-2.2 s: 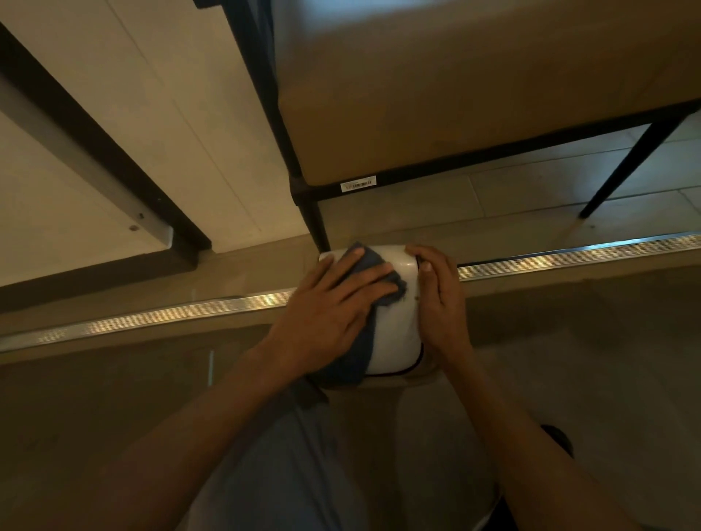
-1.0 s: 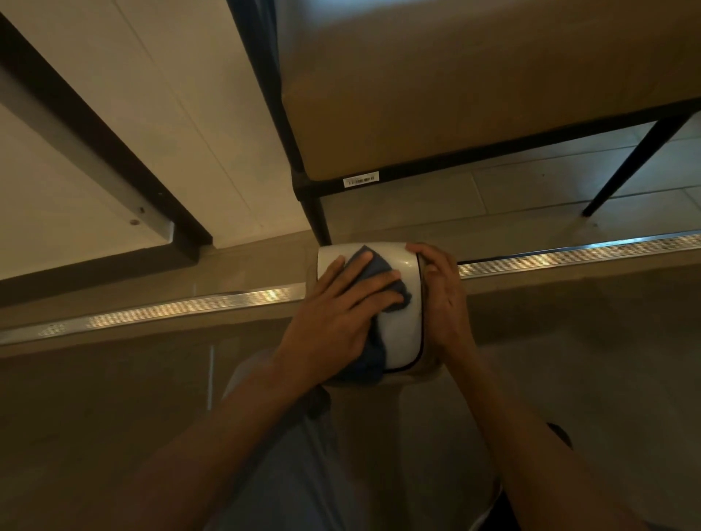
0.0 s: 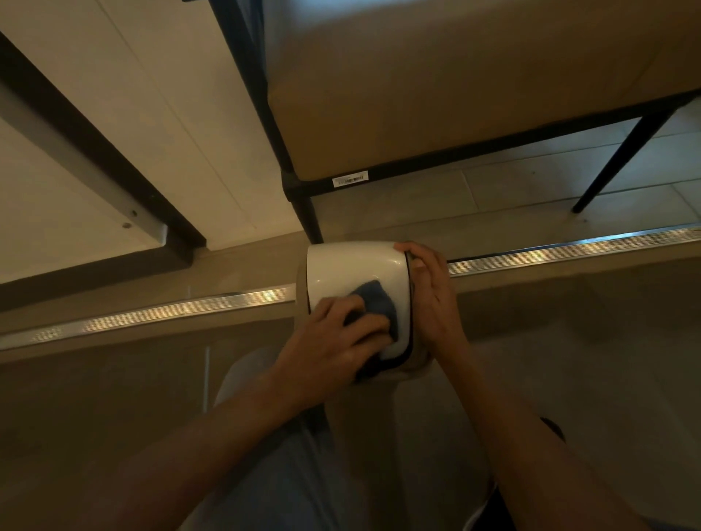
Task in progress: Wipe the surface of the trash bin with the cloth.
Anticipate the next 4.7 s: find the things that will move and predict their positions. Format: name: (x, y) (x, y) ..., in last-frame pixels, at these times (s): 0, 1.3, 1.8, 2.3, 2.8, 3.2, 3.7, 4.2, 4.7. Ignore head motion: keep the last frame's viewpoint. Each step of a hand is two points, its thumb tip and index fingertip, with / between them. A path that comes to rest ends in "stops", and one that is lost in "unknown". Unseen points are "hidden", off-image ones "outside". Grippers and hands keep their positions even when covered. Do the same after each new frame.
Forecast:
blue cloth: (370, 323) (359, 300) (390, 289) (383, 293) (409, 327) (405, 282) (393, 287) (383, 275) (396, 281)
left hand: (365, 351)/(385, 329) (359, 255)/(354, 238) (341, 233)/(341, 216) (322, 263)/(322, 246) (321, 261)/(324, 246) (320, 263)/(320, 245) (337, 268)/(331, 245) (342, 257)/(342, 245) (338, 259)/(335, 244)
right hand: (420, 261)/(403, 248) (423, 264)/(412, 245) (448, 241)/(445, 227) (366, 251)/(375, 234) (412, 306)/(432, 273) (403, 229)/(391, 243) (380, 241)/(378, 229) (352, 231)/(360, 247) (388, 235)/(376, 232)

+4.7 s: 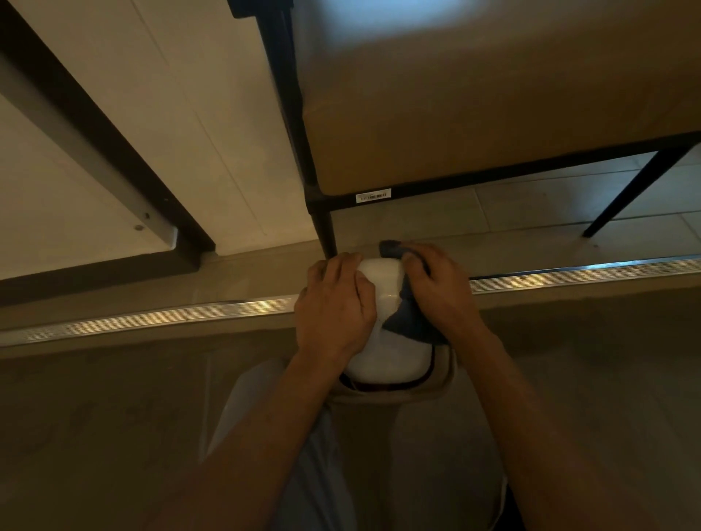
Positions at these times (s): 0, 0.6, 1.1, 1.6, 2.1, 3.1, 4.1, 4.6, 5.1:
blue cloth: (416, 300) (424, 296) (427, 303) (419, 326) (420, 337) (402, 297) (405, 299) (389, 302) (388, 306)
left hand: (360, 275)/(354, 259) (358, 274)/(352, 260) (361, 273)/(355, 259) (360, 270)/(355, 256) (358, 270)/(353, 255) (354, 270)/(352, 259) (349, 267)/(349, 253) (336, 259)/(339, 246) (390, 291)/(373, 258)
right hand: (410, 254)/(397, 249) (418, 244)/(404, 265) (429, 248)/(412, 255) (431, 277)/(431, 271) (436, 299)/(447, 275) (376, 263)/(375, 256) (391, 272)/(392, 251) (414, 255)/(404, 237) (420, 256)/(399, 251)

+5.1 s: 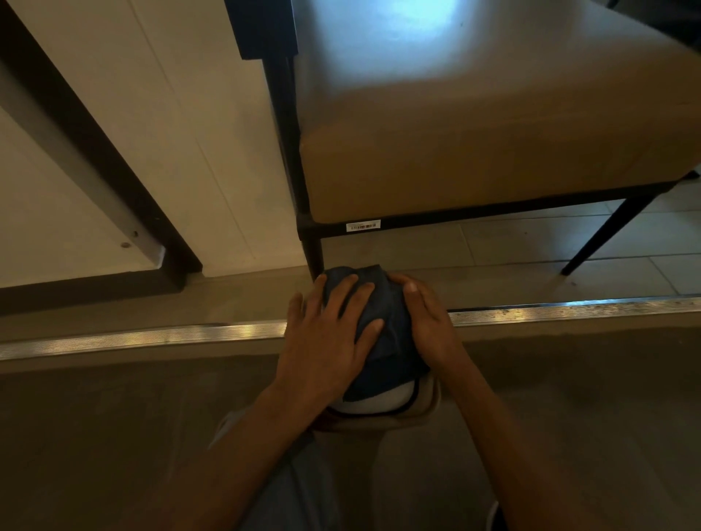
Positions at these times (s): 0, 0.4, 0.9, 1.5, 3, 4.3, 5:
blue cloth: (375, 334) (359, 329) (366, 325) (382, 332) (380, 342) (373, 335) (346, 340)
left hand: (377, 319)/(361, 286) (350, 302)/(338, 283) (369, 297)/(354, 279) (401, 327)/(391, 292) (406, 337)/(400, 306) (379, 292)/(373, 274) (351, 338)/(362, 299)
right hand: (408, 285)/(388, 279) (409, 287)/(392, 281) (409, 289)/(394, 278) (416, 292)/(409, 270) (416, 291)/(400, 286) (424, 292)/(406, 285) (412, 292)/(395, 287)

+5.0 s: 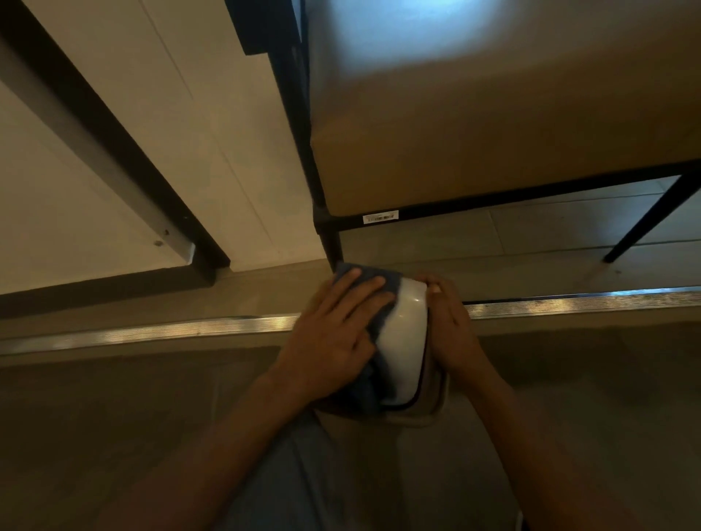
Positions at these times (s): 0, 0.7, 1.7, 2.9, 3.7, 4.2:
blue cloth: (364, 334) (385, 327) (367, 338) (326, 350) (354, 333) (333, 311)
small trash bin with white lid: (383, 346) (383, 347) (376, 349) (357, 352) stops
left hand: (369, 333)/(380, 293) (393, 292)/(391, 271) (374, 304)/(372, 279) (304, 305)/(310, 294) (380, 268)/(378, 281) (349, 262)/(346, 272)
right hand: (432, 285)/(415, 280) (435, 287)/(420, 281) (427, 288)/(417, 283) (397, 283)/(394, 304) (407, 285)/(395, 300) (409, 285)/(403, 292)

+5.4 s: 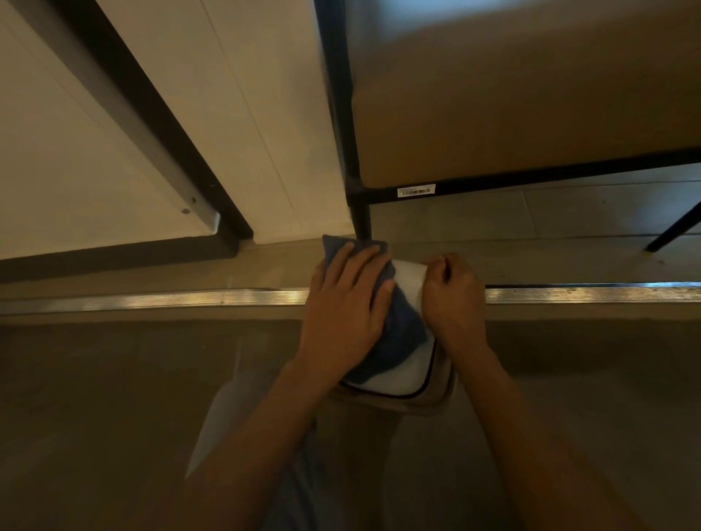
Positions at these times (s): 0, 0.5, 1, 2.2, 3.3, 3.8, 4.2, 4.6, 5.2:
blue cloth: (375, 314) (359, 344) (357, 353) (391, 307) (440, 295) (446, 339) (437, 294) (416, 286) (410, 281)
small trash bin with white lid: (388, 332) (383, 331) (384, 332) (388, 327) (412, 327) (407, 324) stops
left hand: (386, 283)/(379, 261) (342, 303)/(328, 283) (332, 320)/(318, 294) (375, 258)/(376, 242) (381, 283)/(372, 256) (381, 283)/(380, 255) (376, 284)/(379, 256) (374, 280)/(378, 259) (356, 276)/(353, 257)
right hand: (437, 261)/(430, 275) (432, 260)/(425, 276) (433, 261)/(425, 275) (380, 272)/(384, 262) (454, 248)/(449, 254) (470, 318)/(475, 303) (455, 260)/(450, 258) (414, 245)/(416, 254) (394, 240)/(399, 256)

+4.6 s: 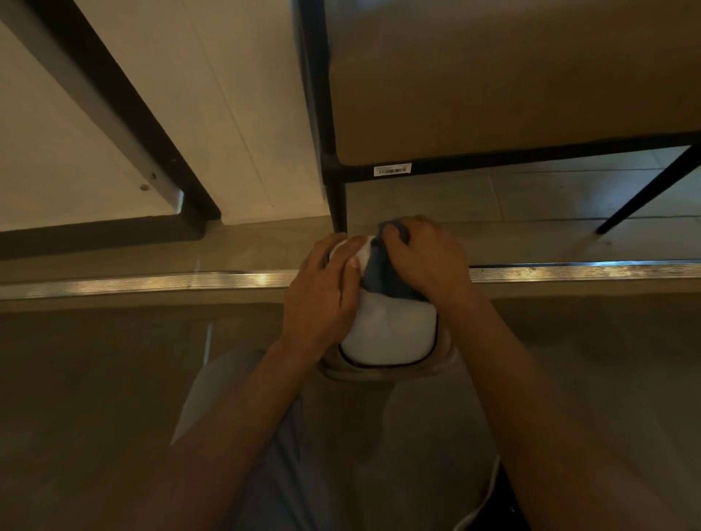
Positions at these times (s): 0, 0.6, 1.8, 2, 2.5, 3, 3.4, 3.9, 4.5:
blue cloth: (393, 265) (387, 260) (387, 264) (403, 260) (421, 323) (424, 319) (426, 291) (424, 281) (428, 278)
left hand: (353, 259)/(356, 238) (334, 255)/(331, 236) (337, 256)/(335, 236) (337, 255)/(335, 235) (341, 257)/(339, 238) (382, 248)/(382, 226) stops
right hand: (392, 224)/(392, 233) (371, 219)/(376, 236) (374, 225)/(382, 238) (414, 220)/(406, 234) (441, 312)/(453, 293) (451, 295)/(459, 279) (453, 267)/(444, 262) (451, 249)/(435, 246) (450, 243)/(435, 243)

